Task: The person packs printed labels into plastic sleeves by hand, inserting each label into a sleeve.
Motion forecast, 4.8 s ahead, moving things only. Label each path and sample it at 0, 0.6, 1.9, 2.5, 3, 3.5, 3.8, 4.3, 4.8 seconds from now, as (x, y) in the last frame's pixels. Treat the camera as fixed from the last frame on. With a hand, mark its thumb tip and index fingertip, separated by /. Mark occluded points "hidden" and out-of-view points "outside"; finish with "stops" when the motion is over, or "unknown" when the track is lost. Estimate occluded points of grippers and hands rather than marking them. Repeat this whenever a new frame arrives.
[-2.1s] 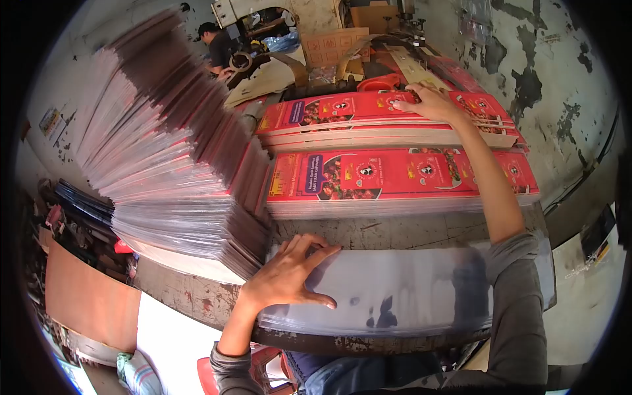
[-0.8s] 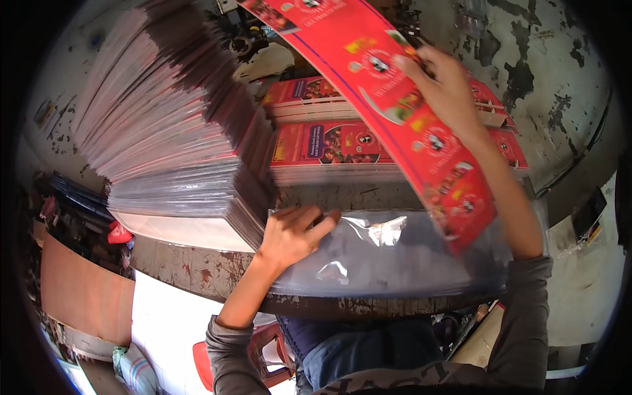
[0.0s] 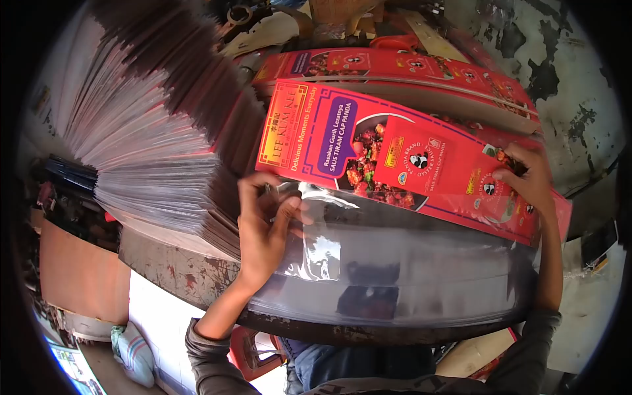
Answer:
red printed label: (434, 170) (440, 160) (446, 169) (425, 186) (445, 177) (446, 176) (447, 175) stops
left hand: (294, 199)/(280, 183) (284, 185)/(294, 187) (284, 187)/(300, 184) (286, 189)/(296, 188) (287, 191)/(298, 189) (288, 191)/(298, 186) (290, 190)/(292, 177) (286, 189)/(291, 177) (283, 188)/(293, 185)
right hand: (493, 176)/(502, 162) (501, 169)/(521, 162) (501, 174)/(523, 164) (428, 170)/(445, 151) (451, 164)/(470, 141) (453, 165)/(474, 143) (452, 159)/(478, 138) (460, 165)/(482, 134) (459, 160)/(486, 139)

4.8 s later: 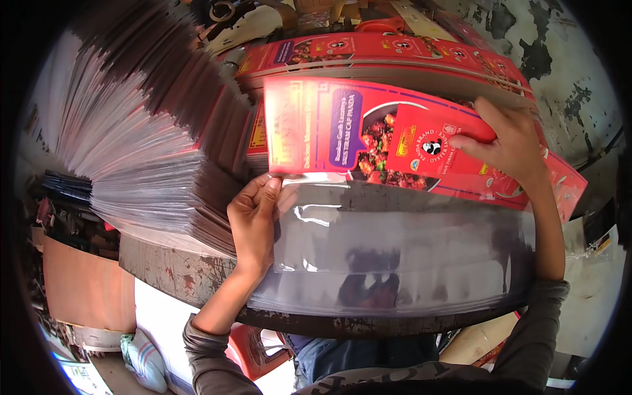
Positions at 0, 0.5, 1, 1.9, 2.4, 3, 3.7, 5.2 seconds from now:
red printed label: (442, 151) (441, 158) (441, 159) (447, 166) (449, 193) (441, 212) (435, 214) (425, 235)
clear plastic sleeve: (403, 235) (401, 236) (401, 237) (410, 227) (434, 213) (440, 219) (434, 220) (423, 237)
left hand: (271, 180)/(282, 175) (272, 179)/(282, 174) (271, 182)/(277, 168) (287, 184)/(303, 184) (276, 183)/(278, 166) (341, 250)/(327, 182) (333, 222)/(330, 179) (330, 231)/(320, 195)
right hand: (453, 138)/(480, 116) (449, 145)/(468, 112) (445, 148)/(467, 120) (450, 150)/(468, 131) (437, 176)/(459, 159) (410, 177)/(430, 172) (436, 226)/(437, 179) (466, 218)/(485, 199)

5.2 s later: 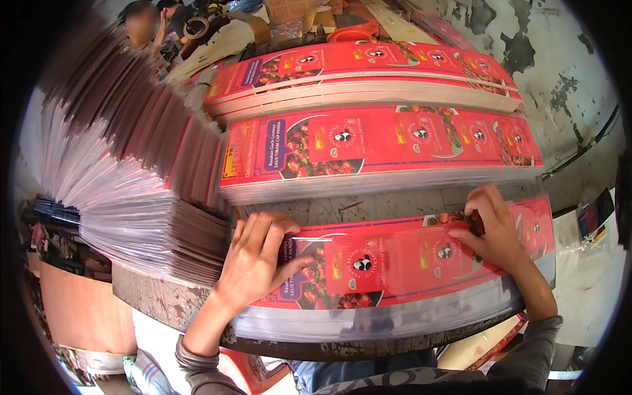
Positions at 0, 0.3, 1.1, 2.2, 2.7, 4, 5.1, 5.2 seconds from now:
red printed label: (407, 259) (403, 260) (403, 268) (406, 269) (414, 238) (390, 141) (377, 138) (377, 138)
clear plastic sleeve: (405, 261) (401, 261) (401, 268) (404, 268) (412, 236) (390, 141) (377, 138) (377, 138)
left hand: (308, 261)/(294, 227) (289, 242)/(285, 233) (290, 241)/(286, 237) (296, 244)/(288, 234) (274, 247)/(253, 224) (292, 244)/(288, 209) (297, 246)/(290, 222) (297, 246)/(290, 223)
right hand: (452, 234)/(471, 214) (458, 223)/(473, 215) (459, 220)/(472, 216) (458, 220)/(472, 217) (488, 171)/(495, 170) (421, 172)/(421, 135) (403, 51)/(419, 33) (405, 49)/(423, 27)

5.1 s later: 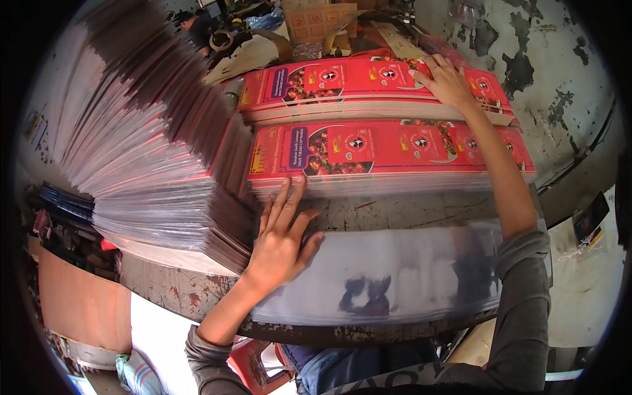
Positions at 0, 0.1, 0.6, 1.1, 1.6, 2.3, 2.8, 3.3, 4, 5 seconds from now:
red printed label: (367, 74) (368, 73) (397, 103) (422, 211) (419, 202) (419, 204) (421, 195) (419, 188) (418, 189) (528, 75)
left hand: (318, 236)/(313, 215) (318, 236)/(313, 215) (312, 231)/(305, 200) (305, 225)/(252, 210) (324, 273)/(319, 267) (315, 266)/(310, 255) (315, 262)/(307, 255) (316, 265)/(308, 259) (318, 266)/(311, 259) (339, 279)/(332, 235)
right hand: (410, 75)/(424, 58) (412, 73)/(428, 53) (451, 96)/(475, 81) (473, 161)/(489, 162) (473, 160)/(489, 166) (472, 161)/(486, 166) (475, 157)/(487, 159) (475, 156)/(488, 154) (474, 155)/(489, 158) (545, 93)/(538, 105)

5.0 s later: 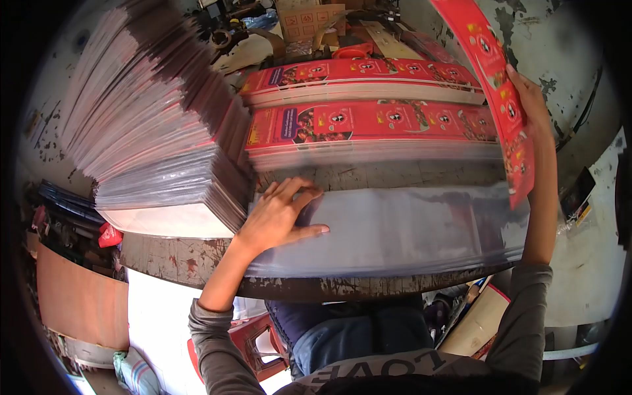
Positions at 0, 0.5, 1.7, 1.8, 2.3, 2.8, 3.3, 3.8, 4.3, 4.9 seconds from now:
red printed label: (484, 49) (407, 36) (386, 100) (390, 138) (408, 129) (404, 153) (379, 167) (402, 152) (399, 153) (396, 174)
clear plastic sleeve: (387, 230) (383, 230) (378, 220) (381, 220) (380, 200) (377, 211) (359, 222) (360, 214) (357, 213) (369, 210)
left hand: (325, 233)/(317, 193) (316, 208)/(319, 193) (306, 194)/(296, 191) (309, 195)/(296, 187) (281, 172)/(273, 170) (270, 167)/(270, 158) (275, 168)/(280, 165) (273, 166)/(281, 165) (273, 167)/(280, 169) (274, 172)/(275, 174)
right hand: (506, 66)/(502, 79) (427, 21)/(424, 26) (454, 116)/(463, 115) (459, 139)/(470, 137) (475, 138)/(481, 139) (473, 149)/(483, 146) (361, 154)/(385, 139) (392, 147)/(395, 107) (393, 148)/(396, 112) (380, 169)/(393, 140)

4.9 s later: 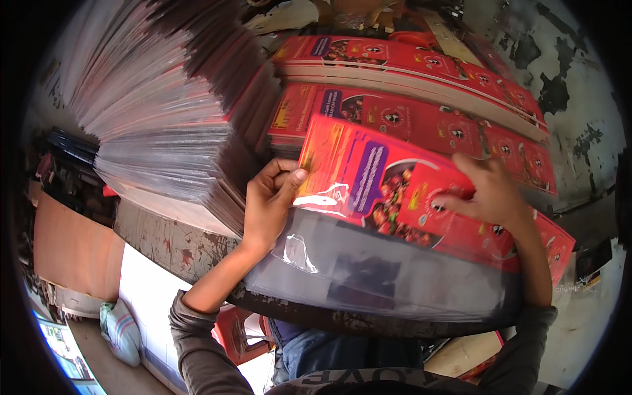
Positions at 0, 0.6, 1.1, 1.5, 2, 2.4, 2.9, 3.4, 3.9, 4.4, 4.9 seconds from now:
red printed label: (449, 209) (439, 230) (430, 219) (425, 251) (427, 235) (427, 229) (426, 245) (427, 244) (429, 254) (441, 241) (450, 141)
clear plastic sleeve: (407, 242) (434, 240) (427, 223) (423, 252) (426, 237) (425, 230) (425, 245) (425, 245) (427, 252) (439, 239) (450, 141)
left hand: (302, 172)/(302, 172) (341, 273)/(352, 201) (346, 249)/(350, 179) (341, 245)/(345, 189) (343, 234)/(344, 180) (349, 238)/(340, 179) (341, 228)/(336, 191) (331, 212)/(325, 198) (333, 210)/(327, 200) (312, 189)/(291, 166) (323, 206)/(319, 178)
right hand: (434, 199)/(455, 166) (452, 245)/(465, 185) (488, 248)/(509, 199) (487, 249)/(509, 227) (485, 231)/(504, 205) (463, 248)/(486, 199) (465, 243)/(487, 216) (477, 227)/(494, 220) (486, 223)/(497, 221) (507, 218)/(514, 218) (493, 118)/(500, 119)

